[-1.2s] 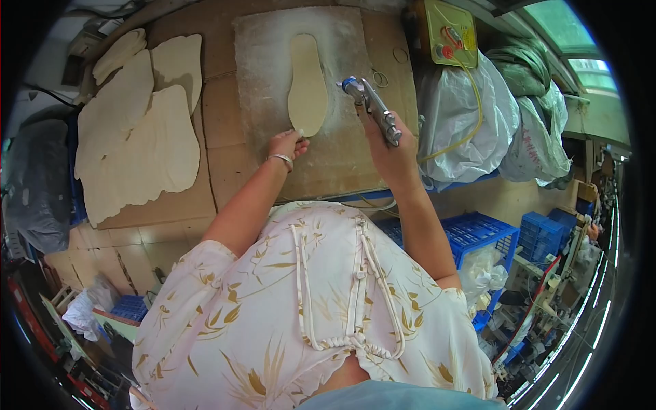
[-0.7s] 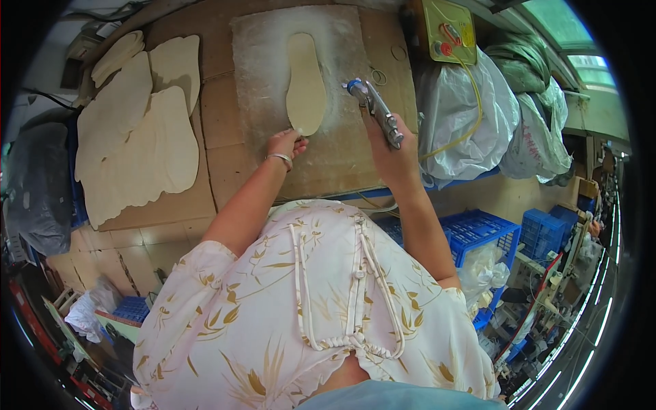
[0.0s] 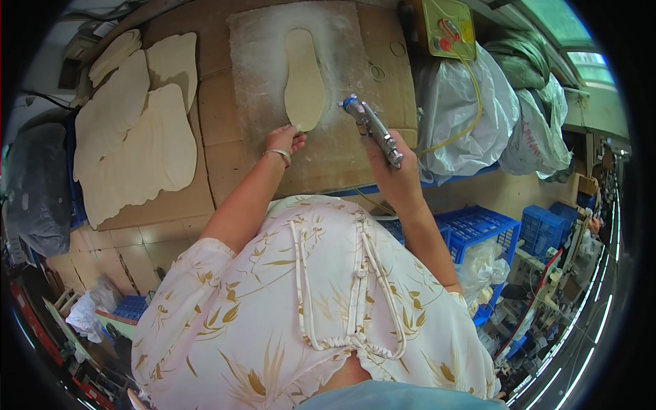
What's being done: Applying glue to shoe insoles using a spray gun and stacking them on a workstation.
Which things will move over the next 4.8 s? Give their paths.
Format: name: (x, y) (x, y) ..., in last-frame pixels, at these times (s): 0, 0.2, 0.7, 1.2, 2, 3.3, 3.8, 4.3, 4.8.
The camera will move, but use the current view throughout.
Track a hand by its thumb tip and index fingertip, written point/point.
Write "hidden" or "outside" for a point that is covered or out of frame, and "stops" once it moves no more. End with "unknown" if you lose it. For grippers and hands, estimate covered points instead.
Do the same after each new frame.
metal spray gun with blue nozzle: (376, 128) (376, 133) (379, 139) (381, 149) (382, 166) (387, 185) (390, 188) (392, 185) (411, 131)
left hand: (298, 126)/(299, 126) (298, 126)/(299, 127) (296, 126)/(297, 127) (297, 127)/(295, 128) (297, 130)/(297, 131) (292, 141)/(294, 130) (292, 141)/(294, 129) (293, 135)/(295, 130) (296, 116)/(294, 115)
right hand: (367, 145)/(375, 141) (368, 150)/(375, 146) (372, 156)/(380, 153) (375, 166)/(382, 162) (377, 184)/(384, 178) (380, 204)/(388, 198) (387, 205)/(395, 200) (388, 202)/(395, 197) (408, 140)/(401, 148)

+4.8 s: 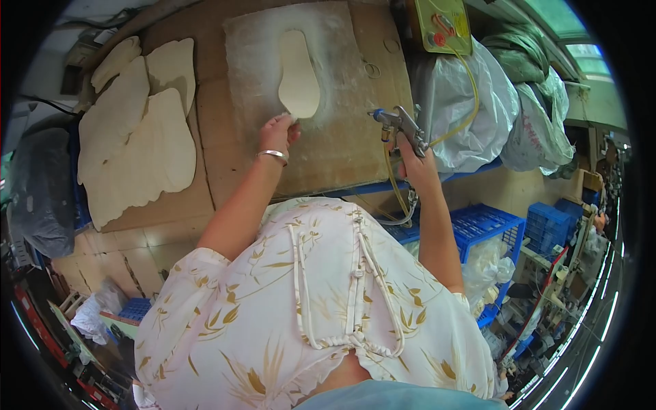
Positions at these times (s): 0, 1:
beige shoe insole: (297, 74) (145, 89)
metal spray gun with blue nozzle: (404, 126) (388, 121)
left hand: (291, 116)/(289, 116) (141, 123)/(145, 121)
right hand: (401, 135)/(395, 144) (388, 128)/(382, 131)

